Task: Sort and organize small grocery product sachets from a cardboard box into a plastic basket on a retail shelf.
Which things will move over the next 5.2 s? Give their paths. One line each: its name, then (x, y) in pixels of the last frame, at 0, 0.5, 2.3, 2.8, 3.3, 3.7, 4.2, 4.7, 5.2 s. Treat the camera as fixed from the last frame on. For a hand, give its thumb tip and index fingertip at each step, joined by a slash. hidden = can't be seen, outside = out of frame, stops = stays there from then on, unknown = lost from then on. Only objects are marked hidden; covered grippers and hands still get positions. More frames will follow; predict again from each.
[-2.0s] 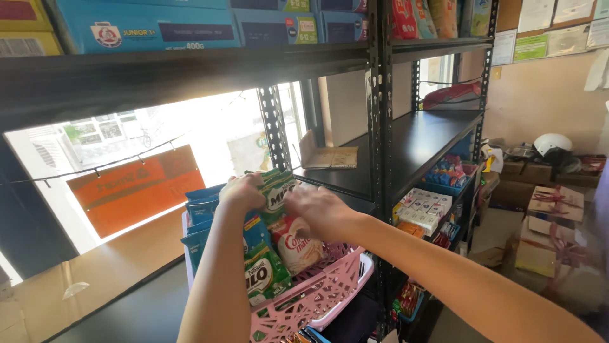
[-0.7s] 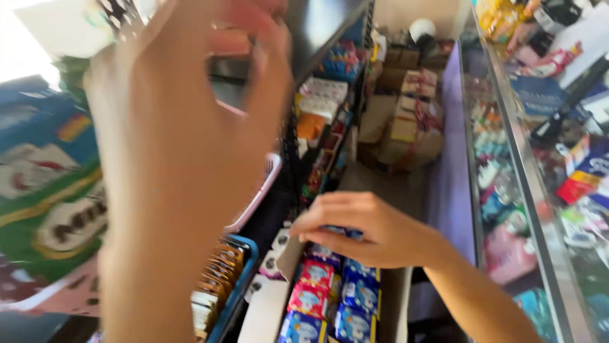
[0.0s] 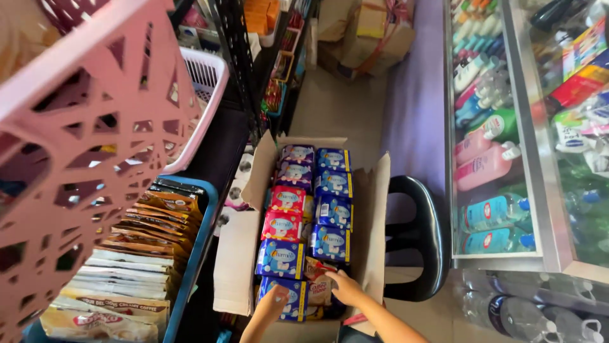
small Coffee-mate sachet: (319, 270) (313, 271) (215, 252) hidden outside outside outside outside outside
large Coffee-mate sachet: (319, 293) (319, 293) hidden hidden hidden hidden outside outside outside
left hand: (288, 294)/(286, 291) (301, 300)/(289, 279) unknown
right hand: (333, 289)/(327, 273) (326, 288)/(323, 283) (260, 201)/(247, 197) outside outside outside outside outside outside

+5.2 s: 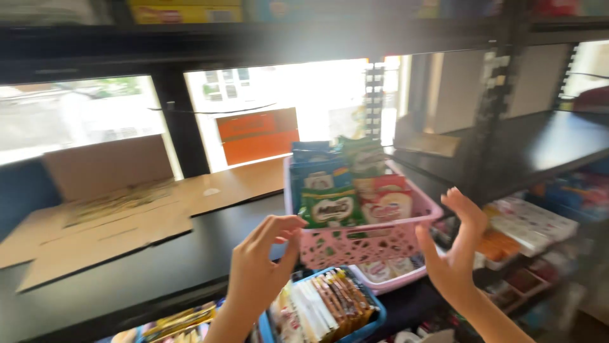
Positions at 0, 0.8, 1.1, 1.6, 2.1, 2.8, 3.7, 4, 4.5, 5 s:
pink plastic basket of sachets: (360, 224) (360, 224) (360, 224) (360, 224) (360, 224) (360, 224) (362, 231) (363, 240) (358, 253) (207, 246)
flattened cardboard with handwriting: (109, 208) (41, 228) (16, 234) outside (73, 223) (80, 225) (139, 196) stops
left hand: (298, 235)/(300, 223) (23, 294)/outside outside outside (55, 295)/(25, 280) (57, 297)/(41, 272) (290, 207)/(317, 207) (284, 196)/(318, 199) (275, 218)/(288, 211) unknown
right hand: (413, 227)/(443, 195) (143, 245)/(175, 233) (110, 259)/(144, 256) (83, 282)/(116, 263) (166, 244)/(188, 231) (144, 266)/(163, 238) (444, 191)/(410, 200) (438, 217)/(411, 222) (430, 238)/(404, 227) (271, 199)/(258, 207)

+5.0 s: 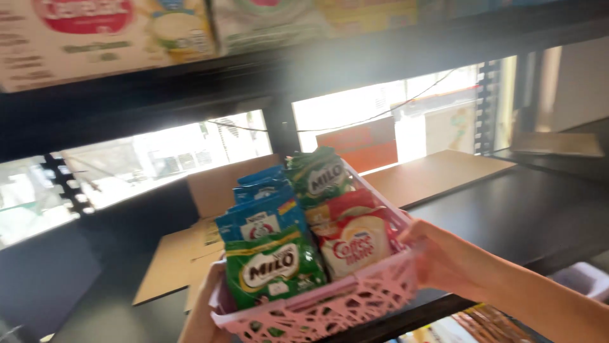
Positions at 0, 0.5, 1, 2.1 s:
pink plastic basket of sachets: (314, 276) (150, 264) (142, 272) (136, 270)
right hand: (408, 236)/(386, 243) (198, 227)/(196, 229) (181, 243)/(185, 223) (153, 272)/(164, 242)

